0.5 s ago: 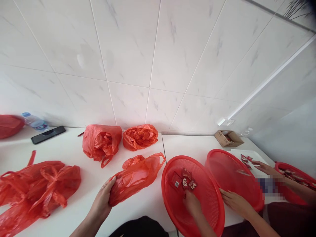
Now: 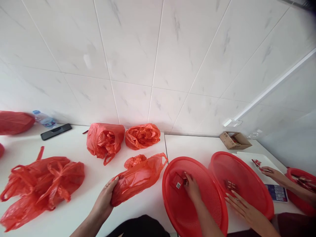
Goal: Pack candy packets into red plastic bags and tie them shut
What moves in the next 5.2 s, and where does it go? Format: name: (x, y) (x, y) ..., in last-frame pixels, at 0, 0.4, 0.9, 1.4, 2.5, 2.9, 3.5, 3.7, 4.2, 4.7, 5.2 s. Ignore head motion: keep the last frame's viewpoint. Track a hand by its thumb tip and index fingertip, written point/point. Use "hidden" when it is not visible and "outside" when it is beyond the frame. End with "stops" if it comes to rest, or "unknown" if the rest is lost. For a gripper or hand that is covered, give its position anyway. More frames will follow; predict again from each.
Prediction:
red plastic bag: (138, 178) (139, 178) (140, 180) (141, 183) (139, 186) (135, 193) (137, 178) (137, 181) (131, 207) (134, 207) (136, 207)
handful of small candy packets: (178, 154) (167, 164) (148, 182) (135, 182) hidden hidden hidden hidden hidden hidden hidden
left hand: (122, 177)/(123, 178) (123, 176)/(125, 178) (128, 179)/(131, 181) (126, 179)/(129, 179) (130, 193)/(131, 198) (127, 200)/(129, 204) (98, 178)/(106, 171) (109, 179)/(113, 175) (130, 188)/(138, 178) (134, 188)/(134, 191) (133, 194)/(134, 194)

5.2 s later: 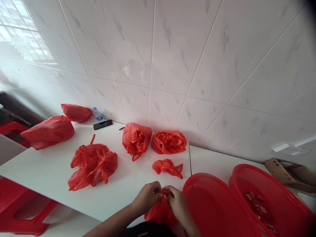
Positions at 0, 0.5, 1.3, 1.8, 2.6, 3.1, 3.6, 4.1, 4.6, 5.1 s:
red plastic bag: (160, 211) (162, 203) (142, 192) (94, 151) (94, 155) stops
red plastic bag: (167, 167) (167, 167) (167, 167) (167, 167) (150, 176) (147, 192) (163, 185) (161, 181) (140, 187) (160, 187)
left hand: (159, 196)/(160, 196) (139, 213)/(140, 215) (132, 187)/(136, 187) (94, 160)/(91, 152) (138, 190)/(139, 170) (143, 173)/(141, 175) (151, 180)/(149, 175) (144, 182)/(147, 181) (168, 197)/(172, 197) (153, 173)/(152, 163)
right hand: (166, 194)/(162, 191) (181, 183)/(175, 180) (179, 192)/(179, 188) (174, 187)/(172, 184) (162, 179)/(161, 173) (162, 191)/(161, 189) (178, 181)/(177, 188) (179, 183)/(182, 180) unknown

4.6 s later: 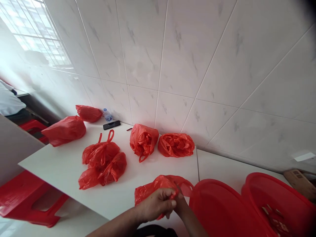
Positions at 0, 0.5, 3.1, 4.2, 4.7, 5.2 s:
red plastic bag: (156, 190) (163, 195) (222, 201) (182, 174) (180, 181) (186, 193)
round red plastic basket: (279, 206) (279, 206) hidden outside outside outside
handful of small candy packets: (276, 219) (276, 219) hidden outside outside outside
left hand: (177, 201)/(180, 202) (161, 175)/(160, 166) (225, 196)/(210, 178) (179, 170)/(175, 163) (176, 181)/(175, 172) (181, 189)/(181, 178)

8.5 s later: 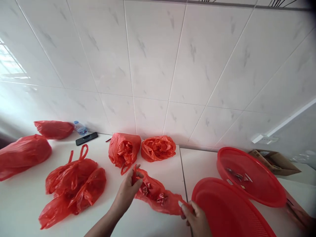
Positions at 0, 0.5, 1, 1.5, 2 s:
red plastic bag: (157, 196) (161, 205) (164, 218) (163, 226) (161, 227)
left hand: (143, 178)/(142, 167) (147, 193)/(150, 198) (160, 220)/(168, 210) (158, 209)/(160, 214) (156, 214)/(159, 215)
right hand: (181, 205)/(184, 213) (183, 189)/(176, 198) (163, 197)/(161, 209) (170, 200)/(160, 197) (165, 210)/(161, 200)

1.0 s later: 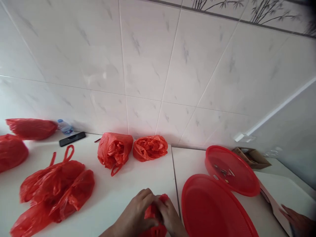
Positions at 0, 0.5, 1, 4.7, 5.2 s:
red plastic bag: (156, 216) (153, 224) (152, 226) (78, 166) (78, 166)
left hand: (152, 218)/(159, 208) (150, 208)/(152, 213) (148, 213)/(150, 214) (141, 163)/(144, 151) unknown
right hand: (155, 195)/(153, 207) (161, 198)/(151, 196) (157, 208)/(152, 199) (146, 153)/(147, 156) (171, 156)/(171, 159)

